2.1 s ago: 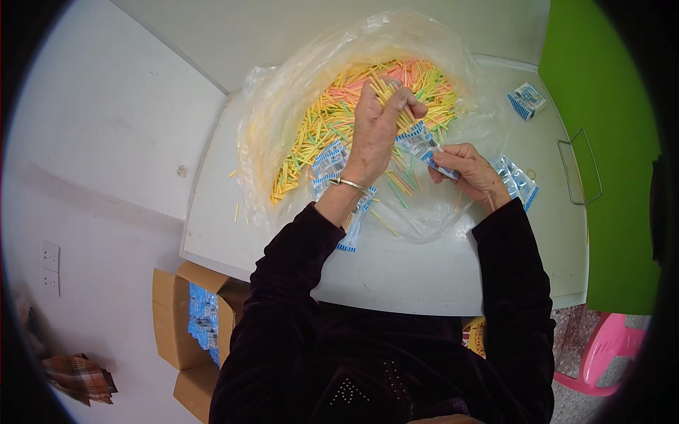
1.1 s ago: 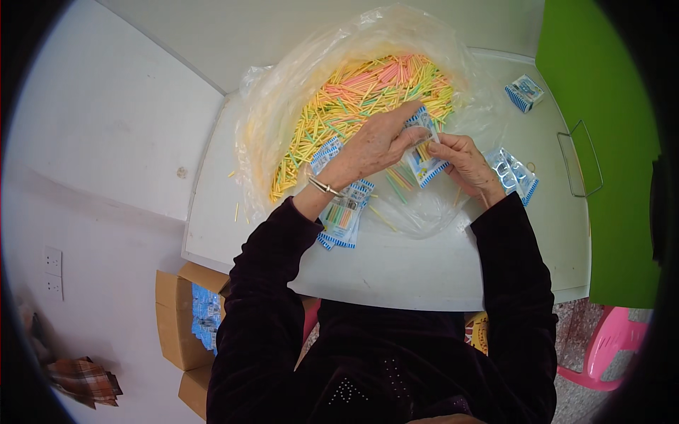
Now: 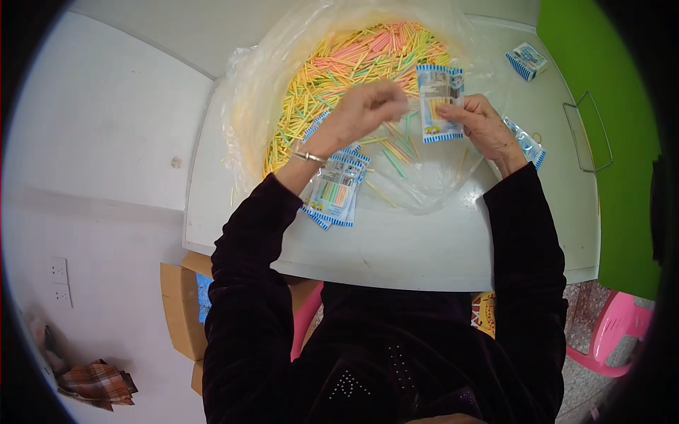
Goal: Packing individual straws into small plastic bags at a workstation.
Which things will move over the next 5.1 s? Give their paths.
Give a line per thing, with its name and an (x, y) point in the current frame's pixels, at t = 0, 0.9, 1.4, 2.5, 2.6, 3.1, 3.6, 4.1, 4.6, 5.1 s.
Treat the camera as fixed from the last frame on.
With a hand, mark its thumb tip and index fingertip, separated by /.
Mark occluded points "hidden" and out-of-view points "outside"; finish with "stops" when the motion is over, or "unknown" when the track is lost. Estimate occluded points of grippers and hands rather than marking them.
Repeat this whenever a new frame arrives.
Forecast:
small blue-striped plastic bag: (440, 103) (427, 116) (419, 129) (374, 218) (373, 221) (370, 224) (370, 224) (370, 224) (370, 224) (367, 232)
small blue-striped bag of straws: (338, 188) (338, 188) (338, 188) (339, 193) (342, 194) (334, 192) (349, 172) (359, 161) (368, 174) (367, 226)
small blue-striped bag of straws: hidden hidden hidden hidden hidden hidden (314, 199) (314, 199) (314, 199) (333, 182)
green straw: (393, 162) (404, 115) (410, 83) hidden hidden hidden hidden hidden hidden hidden
left hand: (404, 111)/(406, 103) (388, 173)/(399, 167) (402, 76)/(404, 63) (337, 168)/(334, 154) (334, 163)/(331, 150) (326, 160)/(324, 157) (327, 170)/(328, 157) (348, 155)/(351, 144) (346, 175)/(345, 160) (320, 184)/(316, 179)
right hand: (438, 111)/(432, 117) (429, 121)/(420, 123) (420, 132)/(411, 133) (380, 225)/(381, 216) (383, 225)/(376, 212) (372, 212)/(370, 192) (358, 179)/(360, 173) (368, 169)/(364, 161) (379, 181)/(370, 175) (383, 227)/(380, 219)

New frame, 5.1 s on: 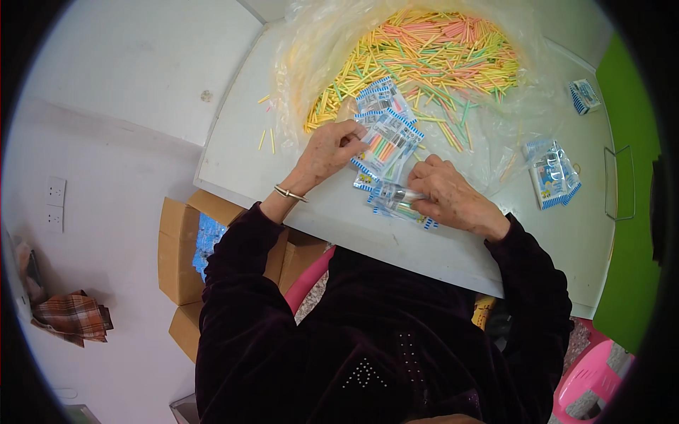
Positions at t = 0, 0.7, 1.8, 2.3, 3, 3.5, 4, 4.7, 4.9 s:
small blue-striped bag of straws: (403, 201) (416, 132) (412, 135) (395, 86) (389, 102) (412, 107) hidden hidden hidden
stack of filled straw bags: (382, 100) (382, 100) (373, 117) (363, 112) (373, 112) (384, 107) (371, 141) (399, 169) (399, 175)
left hand: (363, 147)/(360, 141) (383, 159)/(386, 154) (366, 141)/(355, 137) (366, 111)/(371, 104) (366, 105)/(369, 99) (378, 105)/(374, 91) (361, 142)/(361, 116) (397, 178)/(402, 134) (390, 181)/(397, 153)
right hand: (419, 207)/(418, 198) (416, 148)/(407, 132) (409, 146)/(410, 124) (392, 102)/(384, 88) (388, 110)/(384, 101) (409, 117)/(401, 103) (381, 164)/(386, 107) (402, 178)/(400, 142) (415, 178)/(410, 144)

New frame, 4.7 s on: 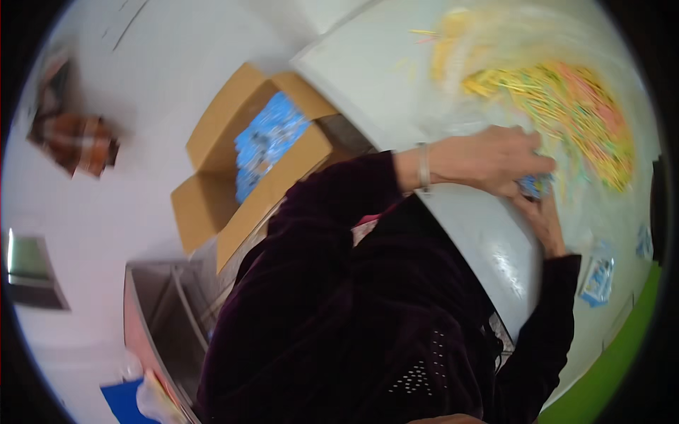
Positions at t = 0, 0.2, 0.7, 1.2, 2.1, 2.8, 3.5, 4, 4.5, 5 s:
stack of filled straw bags: (535, 184) (531, 185) (224, 158) (250, 156) hidden hidden hidden hidden hidden hidden
small blue-striped plastic bag: hidden hidden hidden hidden (594, 267) (607, 275) (572, 221) (551, 213) stops
left hand: (513, 187)/(542, 157) (510, 186)/(534, 169) (229, 158)/(224, 133) (270, 177)/(264, 158) (369, 103)/(389, 78) (571, 241)/(597, 232) (579, 202)/(580, 196) (600, 174)/(596, 162) (595, 167)/(597, 157) (593, 156)/(595, 153)
right hand: (505, 188)/(516, 157) (509, 195)/(518, 164) (517, 192)/(529, 145) (523, 189)/(534, 147) (607, 267)/(614, 270) (610, 279)/(610, 280) (578, 219)/(575, 223) (563, 215)/(562, 230) (555, 216)/(558, 229) (556, 214)/(559, 229)

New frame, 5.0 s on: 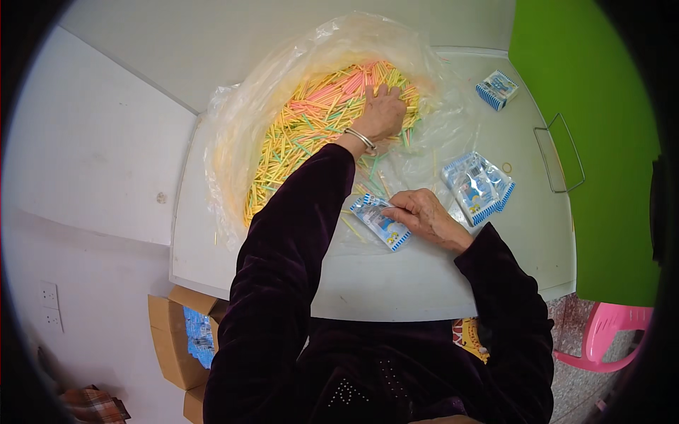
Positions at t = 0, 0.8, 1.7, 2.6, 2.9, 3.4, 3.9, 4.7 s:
small blue-striped plastic bag: (381, 222) (386, 116) (397, 173) (393, 177) (392, 170) (397, 165) (419, 141) (413, 152)
bunch of colored straws: hidden (388, 174) (335, 116) (373, 139) (394, 172) hidden hidden hidden
left hand: (393, 117)/(393, 113) (397, 160)/(404, 167) (331, 91)/(365, 111) (389, 152)/(381, 118) (390, 163)/(372, 128) (391, 152)/(393, 122) (366, 203)/(370, 197) (358, 149)/(360, 142)
right hand: (388, 214)/(406, 216) (396, 109)/(386, 108) (402, 168)/(397, 176) (402, 169)/(394, 175) (406, 161)/(396, 165) (401, 174)/(391, 170) (420, 150)/(408, 146) (413, 159)/(404, 151)

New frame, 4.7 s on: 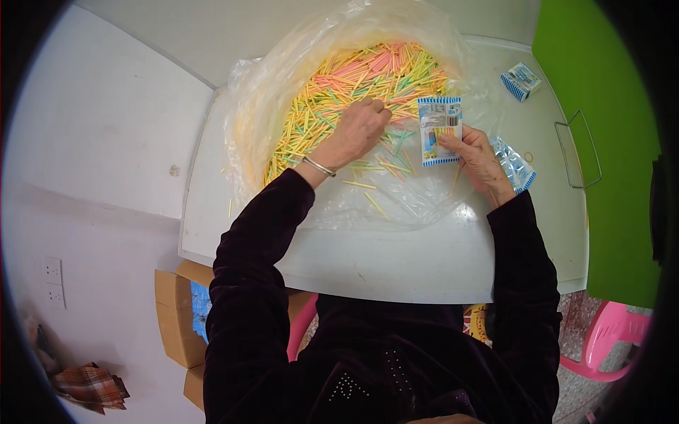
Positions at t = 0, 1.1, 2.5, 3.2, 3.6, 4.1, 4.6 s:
small blue-striped plastic bag: (440, 131) (429, 145) (436, 138) (434, 142) stops
green straw: hidden hidden (423, 112) (407, 106) (400, 93) (402, 101) hidden
left hand: (383, 126)/(386, 118) (407, 87)/(408, 70) (417, 91)/(418, 85) (394, 81)/(396, 79) (383, 69)/(386, 72) (389, 79)/(391, 83) (417, 125)/(416, 124)
right hand: (440, 137)/(431, 130) (432, 148)/(419, 147) (437, 145)/(426, 139) unknown

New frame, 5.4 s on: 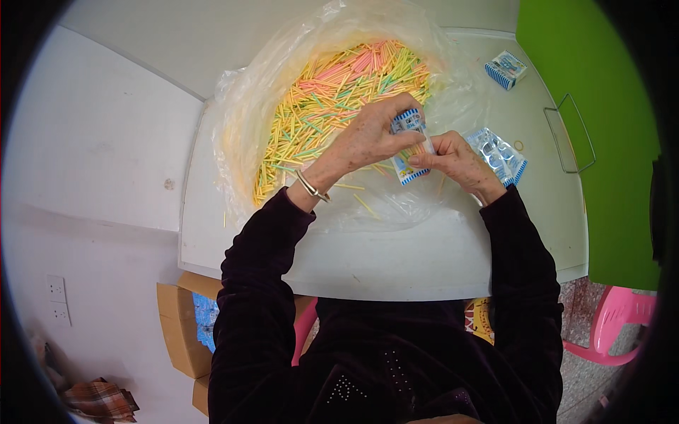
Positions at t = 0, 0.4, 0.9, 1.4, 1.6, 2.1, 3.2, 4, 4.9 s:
small blue-striped plastic bag: (411, 146) (415, 133) (376, 120) (376, 112) stops
small blue-striped plastic bag: hidden hidden (483, 158) (494, 149) (495, 141) (430, 172) (414, 183) (420, 86) (422, 110)
bunch of colored straws: hidden hidden hidden hidden hidden hidden (407, 106) (382, 86) (374, 77)
left hand: (419, 140)/(416, 119) (416, 131)/(409, 103) (369, 110)/(358, 88) (421, 132)/(421, 98) (458, 138)/(455, 102) (424, 154)/(423, 151) (400, 99)/(402, 85) (382, 72)/(392, 74) (376, 66)/(377, 72)
right hand: (412, 161)/(408, 161) (416, 149)/(409, 151) (495, 153)/(505, 150) (507, 151)/(511, 151) (507, 149)/(504, 148) (434, 166)/(434, 171) (423, 179)/(436, 186) (420, 86)/(411, 80) (428, 115)/(420, 116)

